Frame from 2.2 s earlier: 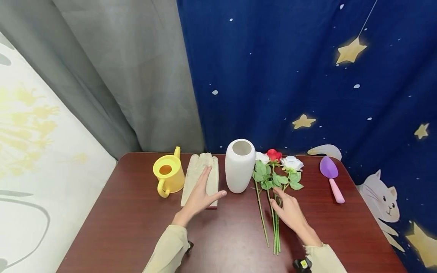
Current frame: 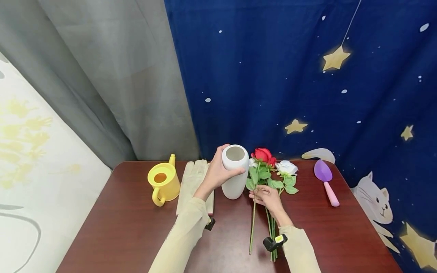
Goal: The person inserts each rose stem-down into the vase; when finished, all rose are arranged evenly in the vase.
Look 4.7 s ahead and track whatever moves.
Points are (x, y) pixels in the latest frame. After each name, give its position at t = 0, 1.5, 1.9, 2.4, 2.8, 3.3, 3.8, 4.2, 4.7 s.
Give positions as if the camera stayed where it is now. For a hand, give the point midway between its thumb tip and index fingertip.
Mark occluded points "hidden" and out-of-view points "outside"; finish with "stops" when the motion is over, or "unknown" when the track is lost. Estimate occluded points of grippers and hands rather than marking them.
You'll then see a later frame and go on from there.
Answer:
large red rose: (256, 186) (309, 177) (315, 175) (328, 168) (330, 156) (325, 142) (314, 135) (305, 127) (290, 126)
right hand: (251, 190) (301, 178) (310, 175) (317, 165) (314, 154) (304, 142) (295, 136) (285, 131) (267, 133)

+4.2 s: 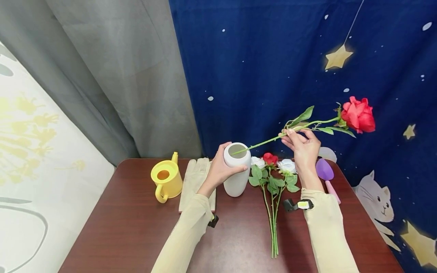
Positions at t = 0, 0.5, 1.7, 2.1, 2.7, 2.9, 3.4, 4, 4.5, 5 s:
large red rose: (307, 125) (292, 124) (257, 130) (248, 148) (242, 153) stops
cream white rose: (262, 185) (262, 185) (262, 185) (262, 185) (262, 185) (262, 185) (263, 187) (263, 186) (273, 183) (289, 181)
right hand: (287, 130) (269, 131) (242, 143) (241, 148) (266, 186) (264, 191) (260, 195) (258, 190) (267, 185) (283, 181)

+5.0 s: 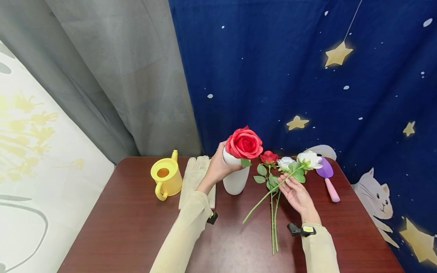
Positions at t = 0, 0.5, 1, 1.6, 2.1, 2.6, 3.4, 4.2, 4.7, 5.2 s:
cream white rose: (288, 178) (295, 177) (311, 170) (323, 157) (324, 147) (323, 139) (310, 125) (279, 128) (260, 140) (257, 137)
right hand: (283, 178) (291, 176) (306, 168) (322, 156) (318, 146) (309, 138) (288, 128) (257, 135) (244, 148) (264, 161)

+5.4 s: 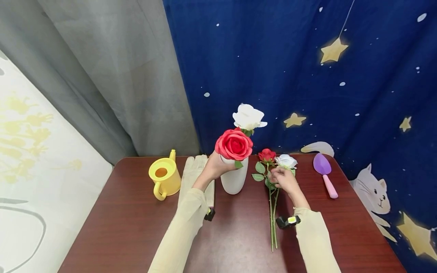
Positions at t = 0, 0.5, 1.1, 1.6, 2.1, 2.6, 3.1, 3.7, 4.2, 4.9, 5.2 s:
large red rose: (234, 149) (234, 149) (234, 149) (234, 149) (234, 149) (228, 149) (220, 145) (218, 138) (222, 115) stops
red rose: (268, 178) (268, 178) (267, 178) (269, 177) (276, 171) (284, 171) (295, 175) (303, 177) (307, 174) (324, 159) (330, 158)
right hand: (269, 173) (270, 194) (264, 192) (264, 186) (271, 182) (279, 181) (288, 179) (294, 181) (296, 177) (314, 158) (317, 155)

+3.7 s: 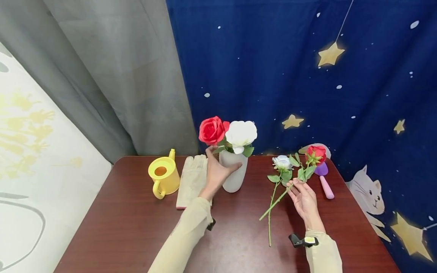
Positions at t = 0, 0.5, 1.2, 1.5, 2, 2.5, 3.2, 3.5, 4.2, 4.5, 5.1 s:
large red rose: (217, 138) (221, 115) stops
red rose: (300, 177) (304, 174) (321, 159) (326, 158) (325, 145) (322, 128) (302, 112) (289, 114) (260, 127) (251, 130) (251, 130)
right hand: (291, 181) (294, 177) (311, 158) (314, 155) (306, 143) (298, 130) (276, 125) (264, 130) (243, 143) (252, 154) (281, 181)

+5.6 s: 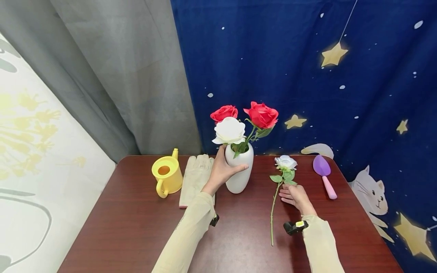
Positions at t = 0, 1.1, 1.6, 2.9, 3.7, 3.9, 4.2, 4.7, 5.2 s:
bluish white rose: (281, 182) (279, 182) (286, 181) (304, 173) (310, 169) (312, 167) (319, 160) (323, 152) (327, 144)
right hand: (280, 188) (274, 186) (281, 180) (301, 171) (309, 166) (311, 163) (314, 157) (319, 148) (321, 139)

